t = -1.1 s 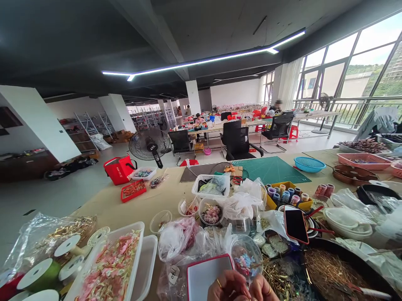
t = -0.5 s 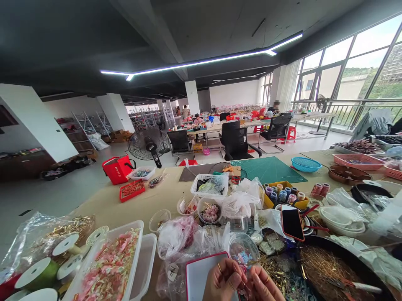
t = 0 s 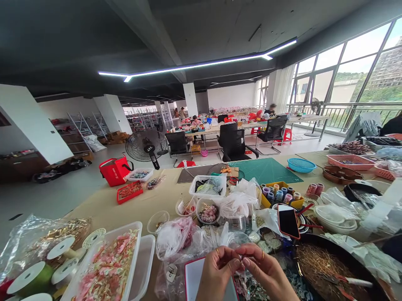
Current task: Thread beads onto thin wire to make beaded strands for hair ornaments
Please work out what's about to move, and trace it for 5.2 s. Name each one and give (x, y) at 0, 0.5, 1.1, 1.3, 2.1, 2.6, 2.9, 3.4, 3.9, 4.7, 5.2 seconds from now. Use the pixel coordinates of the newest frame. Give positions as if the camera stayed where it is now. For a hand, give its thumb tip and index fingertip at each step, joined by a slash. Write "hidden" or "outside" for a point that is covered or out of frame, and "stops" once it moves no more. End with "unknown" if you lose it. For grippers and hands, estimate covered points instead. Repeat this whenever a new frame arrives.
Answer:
thin wire strand with small beads: (241, 259) (243, 256) (251, 249) (254, 248) (259, 250) (261, 250) (260, 247) (253, 230) (250, 228) (253, 229) (250, 226)
left hand: (241, 262)/(242, 263) (242, 261)/(244, 265) (245, 268)/(250, 278) (246, 271)/(253, 282) (241, 269)/(254, 284) (245, 270)/(250, 281) (253, 271)/(262, 280) (250, 230)/(250, 225) (247, 227)/(248, 228) (252, 236)/(253, 231) (252, 228)/(252, 230)
right hand: (249, 262)/(240, 253) (242, 246)/(243, 251) (260, 215)/(260, 221) (267, 207)/(266, 212) (286, 206)/(285, 209) (287, 206)/(288, 211) (270, 205)/(269, 212) (254, 207)/(254, 214) (253, 209)/(254, 216) (253, 210)/(255, 216) (251, 212)/(248, 210)

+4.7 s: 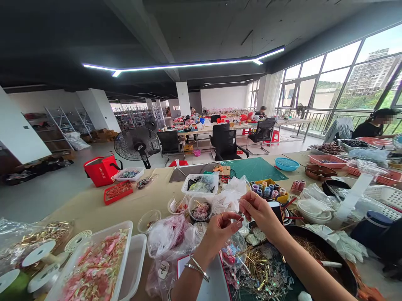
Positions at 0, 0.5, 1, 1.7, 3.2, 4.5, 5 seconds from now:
thin wire strand with small beads: (242, 218) (240, 216) (230, 214) (229, 218) (231, 225) (240, 218) (243, 217)
left hand: (242, 224)/(243, 221) (241, 217)/(242, 219) (221, 202)/(222, 204) (213, 201)/(215, 202) (214, 200)/(219, 202) (236, 212)/(239, 218) (245, 219)/(246, 226)
right hand: (243, 201)/(244, 206) (241, 202)/(239, 201) (238, 228)/(237, 232) (243, 230)/(243, 234) (244, 245)/(247, 252) (274, 211)/(268, 202) (249, 218)/(246, 217)

